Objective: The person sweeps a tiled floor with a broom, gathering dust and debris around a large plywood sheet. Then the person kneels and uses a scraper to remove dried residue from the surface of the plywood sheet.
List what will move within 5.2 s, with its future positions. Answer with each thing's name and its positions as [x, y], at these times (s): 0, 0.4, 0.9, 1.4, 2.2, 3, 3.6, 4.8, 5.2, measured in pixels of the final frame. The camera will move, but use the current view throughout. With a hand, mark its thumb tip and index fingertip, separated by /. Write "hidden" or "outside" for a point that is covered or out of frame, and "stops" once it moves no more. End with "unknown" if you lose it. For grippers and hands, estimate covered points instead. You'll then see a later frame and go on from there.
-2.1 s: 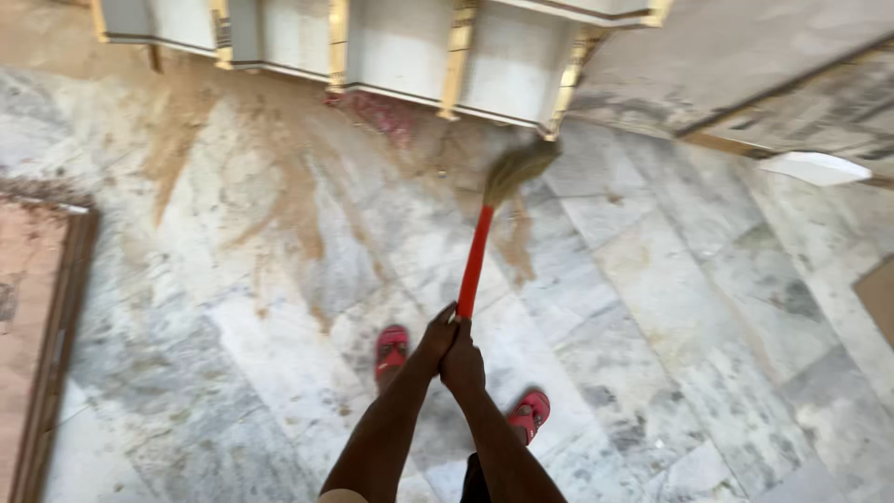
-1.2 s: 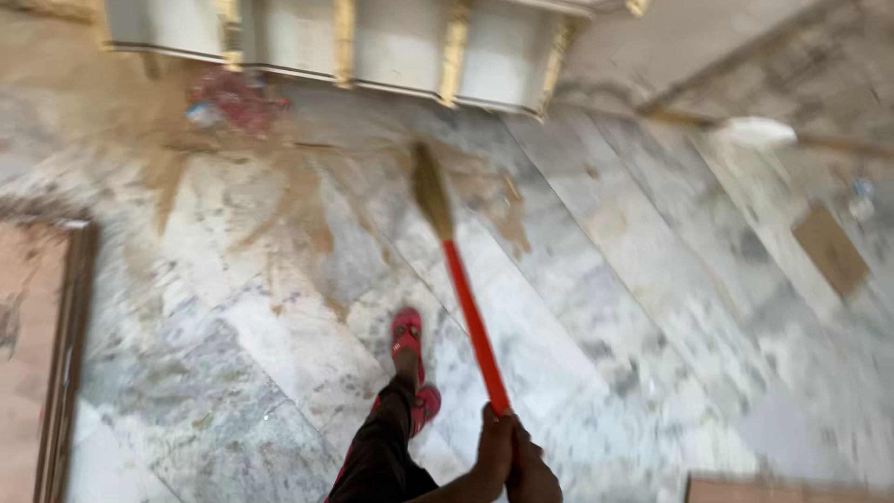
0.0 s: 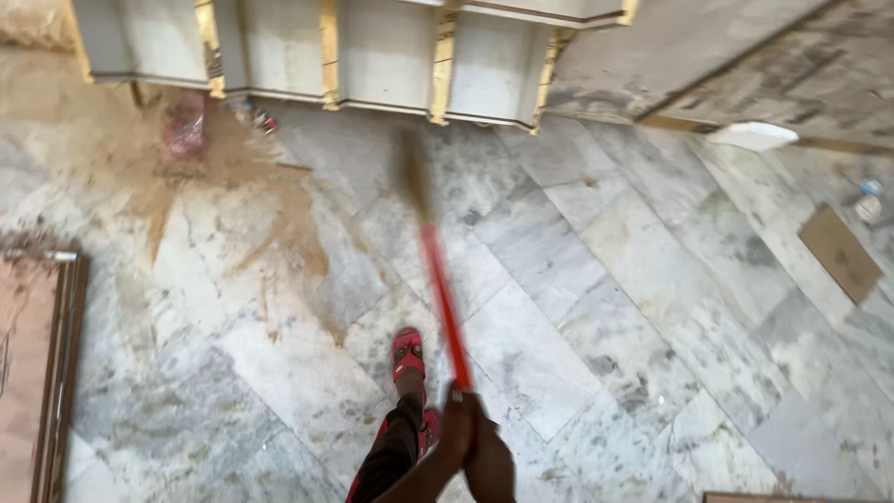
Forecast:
grass broom with red handle: [441, 286] [455, 253] [272, 231] [380, 352] [114, 272] [132, 349] [277, 377] [259, 220] [136, 172]
crumpled pink plastic bag: [186, 126] [157, 126] [157, 126] [157, 126] [92, 128] [75, 105] [75, 105] [75, 105] [35, 84]
small blue and white packet: [182, 129] [182, 129] [182, 129] [182, 129] [182, 129] [182, 129] [182, 129] [182, 129] [94, 127]
left hand: [471, 389]/[471, 385] [451, 311]/[451, 305] [321, 299]/[315, 288] [368, 454]/[355, 424] [141, 374]/[130, 352] [152, 451]/[154, 419] [235, 470]/[248, 442] [264, 280]/[260, 266] [209, 242]/[193, 237]
right hand: [465, 426]/[474, 389] [422, 347]/[445, 314] [323, 330]/[325, 295] [333, 493]/[362, 455] [97, 425]/[135, 378] [37, 492]/[85, 452] [180, 492]/[217, 469] [227, 316]/[252, 293] [187, 280]/[198, 239]

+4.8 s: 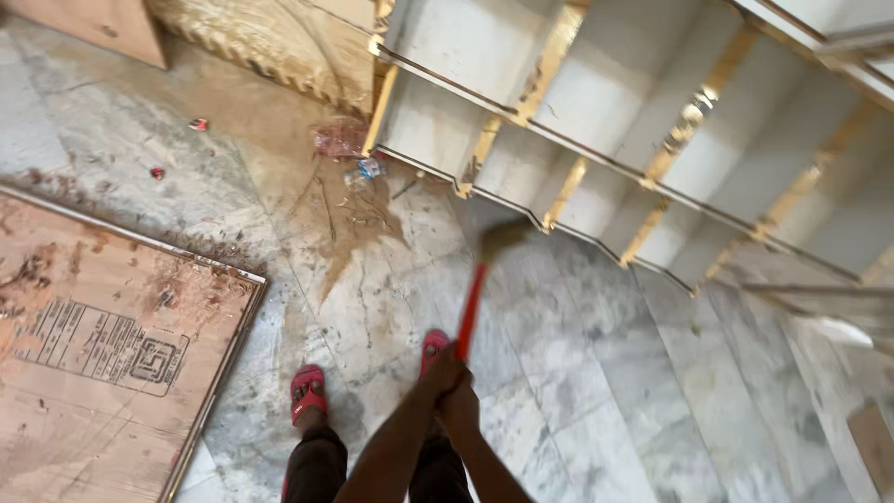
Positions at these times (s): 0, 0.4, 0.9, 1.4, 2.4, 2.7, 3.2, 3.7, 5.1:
grass broom with red handle: [475, 293] [409, 237] [459, 325] [399, 442] [522, 394] [516, 326] [527, 258] [541, 236] [314, 435]
crumpled pink plastic bag: [339, 138] [331, 126] [325, 121] stops
small blue and white packet: [370, 168] [327, 152] [321, 159] stops
left hand: [467, 353]/[456, 332] [451, 317]/[426, 301] [537, 420]/[508, 406] [519, 434]/[540, 439] [643, 349]/[671, 352] [615, 294]/[621, 297] [644, 307]/[643, 311] [623, 333]/[625, 337] [422, 452]/[420, 440]
right hand: [434, 383]/[457, 364] [445, 360]/[455, 319] [542, 450]/[541, 410] [543, 471]/[526, 430] [680, 365]/[645, 353] [630, 292]/[626, 291] [677, 284]/[657, 260] [654, 236]/[631, 223] [406, 381]/[409, 374]

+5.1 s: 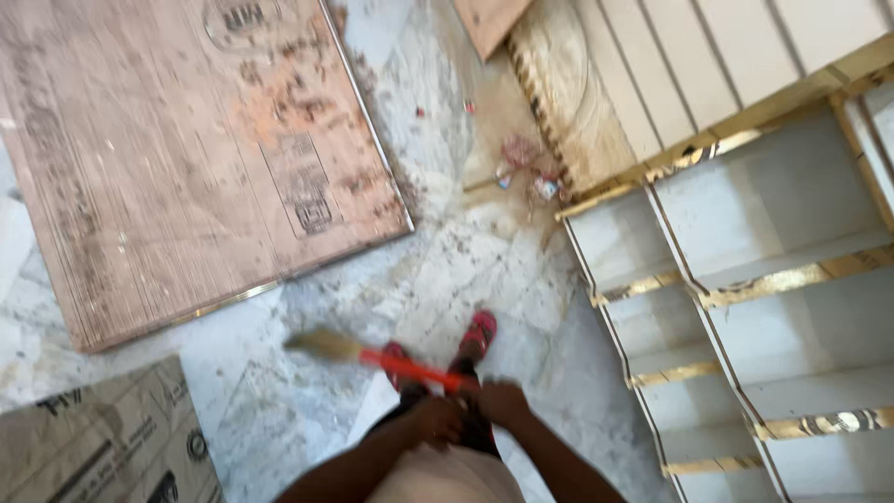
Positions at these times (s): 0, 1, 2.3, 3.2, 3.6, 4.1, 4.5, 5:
grass broom with red handle: [394, 365] [497, 288] [383, 251] [468, 263] [307, 281] [209, 336] [412, 287] [77, 379]
left hand: [467, 452]/[466, 442] [529, 351]/[529, 371] [438, 316]/[440, 326] [499, 352]/[495, 364] [406, 345]/[408, 350] [294, 349]/[309, 359] [437, 384]/[436, 394] [204, 396]/[218, 404]
right hand: [480, 396]/[483, 392] [578, 412]/[577, 381] [428, 329]/[430, 309] [477, 379]/[493, 360] [399, 376]/[392, 344] [294, 379]/[289, 357] [393, 427]/[417, 403] [179, 443]/[178, 412]

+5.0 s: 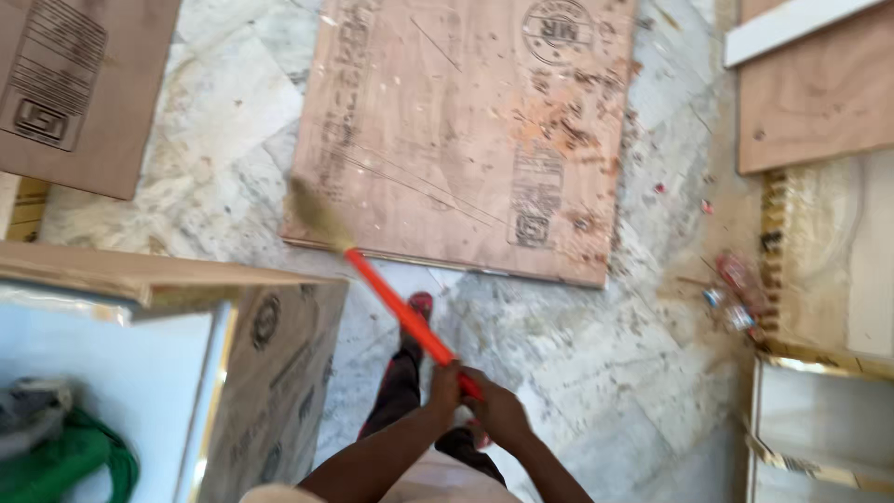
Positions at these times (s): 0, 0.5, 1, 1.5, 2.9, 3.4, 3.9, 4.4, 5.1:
grass broom with red handle: [384, 291] [533, 230] [424, 181] [534, 204] [656, 166] [437, 47] [639, 131] [453, 26] [635, 68]
left hand: [461, 359]/[471, 374] [547, 306]/[541, 318] [476, 279]/[485, 288] [550, 279]/[544, 289] [624, 249]/[607, 254] [470, 130]/[468, 145] [591, 207]/[583, 207] [481, 116]/[485, 123] [572, 133]/[559, 141]
right hand: [466, 404]/[466, 372] [523, 323]/[533, 314] [471, 297]/[480, 277] [528, 285]/[539, 283] [600, 249]/[615, 249] [480, 139]/[488, 121] [570, 201]/[577, 207] [494, 116]/[503, 95] [554, 119]/[568, 123]

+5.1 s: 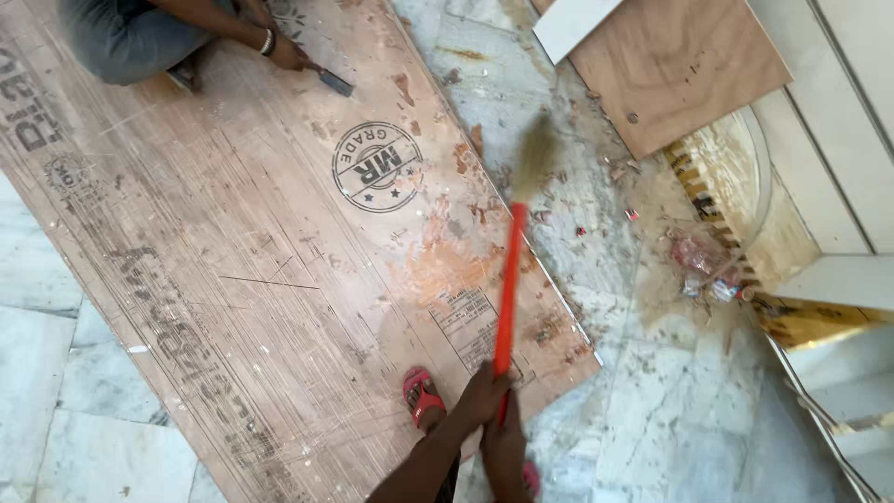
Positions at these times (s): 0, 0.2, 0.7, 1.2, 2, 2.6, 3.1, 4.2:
grass broom with red handle: [513, 258] [384, 290] [504, 293] [404, 370] [547, 426] [700, 400] [717, 462] outside
left hand: [509, 374]/[499, 377] [445, 416]/[447, 425] [534, 396]/[518, 399] [492, 453]/[494, 454] outside outside outside outside
right hand: [492, 407]/[504, 386] [445, 441]/[448, 421] [520, 432]/[529, 408] [517, 500]/[513, 461] outside outside outside outside

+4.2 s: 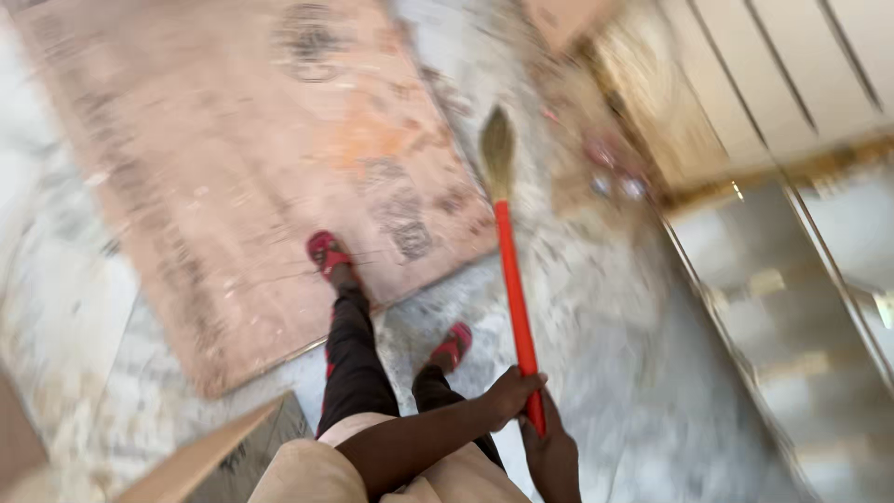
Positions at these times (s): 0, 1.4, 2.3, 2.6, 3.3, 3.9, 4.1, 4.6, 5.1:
grass broom with red handle: [510, 263] [220, 127] [292, 77] [61, 167] [247, 31] [132, 274] [147, 300] [137, 464] outside
left hand: [544, 372]/[537, 386] [264, 221]/[271, 227] [304, 179]/[310, 186] [183, 191]/[195, 199] [274, 123]/[273, 126] [232, 224]/[251, 222] [219, 249]/[245, 242] [136, 378]/[111, 403] outside
right hand: [522, 414]/[540, 380] [254, 256]/[267, 227] [266, 210]/[278, 196] [161, 191]/[146, 168] [197, 132]/[211, 122] [249, 231]/[231, 209] [234, 248]/[209, 234] [65, 387]/[66, 391] outside

